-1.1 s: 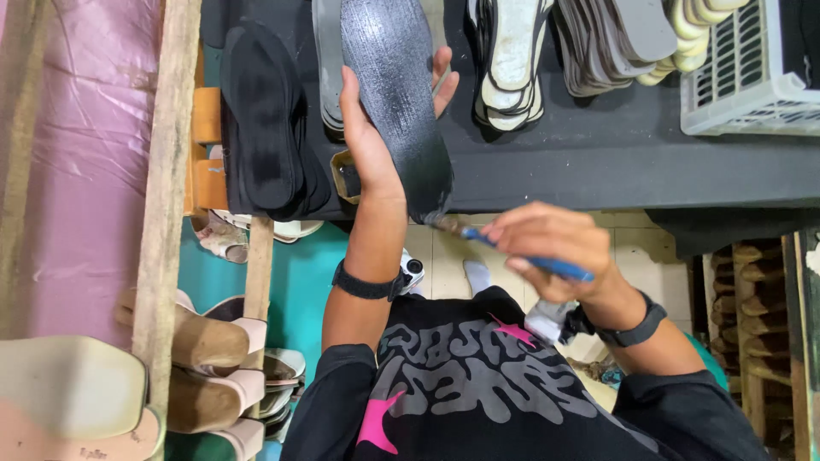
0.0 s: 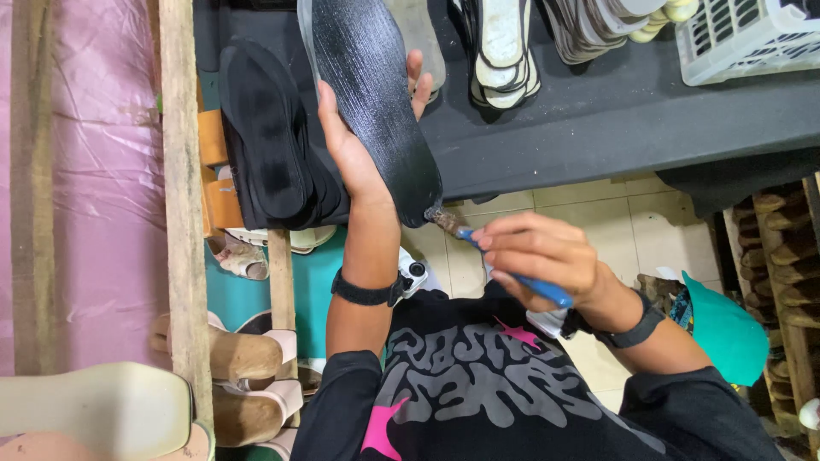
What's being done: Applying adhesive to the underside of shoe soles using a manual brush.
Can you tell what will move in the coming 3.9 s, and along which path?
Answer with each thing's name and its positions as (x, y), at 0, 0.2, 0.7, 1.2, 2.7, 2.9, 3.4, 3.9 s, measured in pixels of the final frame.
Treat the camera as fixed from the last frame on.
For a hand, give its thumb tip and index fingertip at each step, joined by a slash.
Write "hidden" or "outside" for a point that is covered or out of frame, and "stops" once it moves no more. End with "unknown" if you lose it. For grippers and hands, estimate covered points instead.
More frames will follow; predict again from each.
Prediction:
black shoe sole: (375, 102) (370, 105) (354, 111) (314, 139) (693, 139) (771, 125) outside outside
blue-handled brush: (500, 256) (509, 232) (505, 227) (541, 193) (402, 136) (402, 136) (402, 136) hidden
left hand: (318, 85)/(377, 47) (312, 89)/(364, 47) (291, 98)/(338, 58) (256, 128)/(304, 86) (688, 86)/(720, 99) (789, 70)/(802, 83) outside outside
right hand: (488, 263)/(492, 255) (496, 239)/(503, 227) (499, 236)/(502, 224) (542, 207)/(533, 205) (757, 118)/(772, 79) outside outside outside

